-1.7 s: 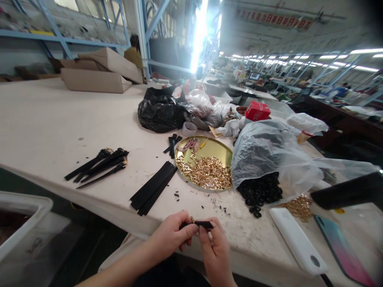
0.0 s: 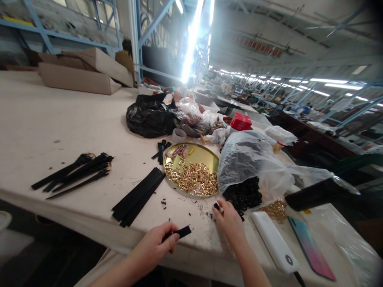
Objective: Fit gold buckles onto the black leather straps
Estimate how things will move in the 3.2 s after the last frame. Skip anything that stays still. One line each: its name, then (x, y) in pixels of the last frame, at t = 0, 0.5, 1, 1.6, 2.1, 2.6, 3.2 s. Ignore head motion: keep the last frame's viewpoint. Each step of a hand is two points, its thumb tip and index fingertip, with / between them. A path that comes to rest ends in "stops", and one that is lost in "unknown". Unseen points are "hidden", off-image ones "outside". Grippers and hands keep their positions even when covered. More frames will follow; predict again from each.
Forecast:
small black keeper loop: (217, 206) (203, 219) (192, 225) (188, 226) (185, 226) stops
right hand: (217, 208)/(216, 203) (209, 219)/(203, 212) (197, 224)/(192, 219) (193, 225)/(187, 221) (187, 232)/(186, 222) stops

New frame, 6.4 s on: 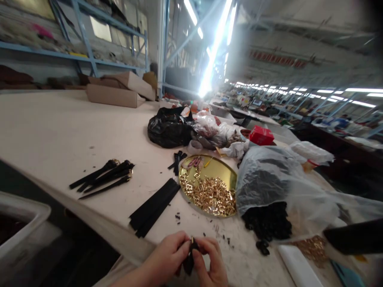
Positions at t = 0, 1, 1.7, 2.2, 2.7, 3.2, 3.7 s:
black leather strap with gold buckle: (190, 257) (194, 259) (193, 259) (193, 265) (193, 272) (193, 274) (197, 279)
left hand: (192, 243)/(191, 254) (192, 266)/(195, 277) (186, 269)/(189, 265) (184, 275)/(186, 272) (183, 280)/(188, 274) (180, 282)/(193, 275) (183, 280)/(191, 277)
right hand: (196, 253)/(197, 241) (205, 251)/(195, 247) (197, 257)/(195, 254) (195, 263)/(195, 263) (194, 268)/(195, 269) (191, 272)/(192, 276) (193, 279)/(194, 284)

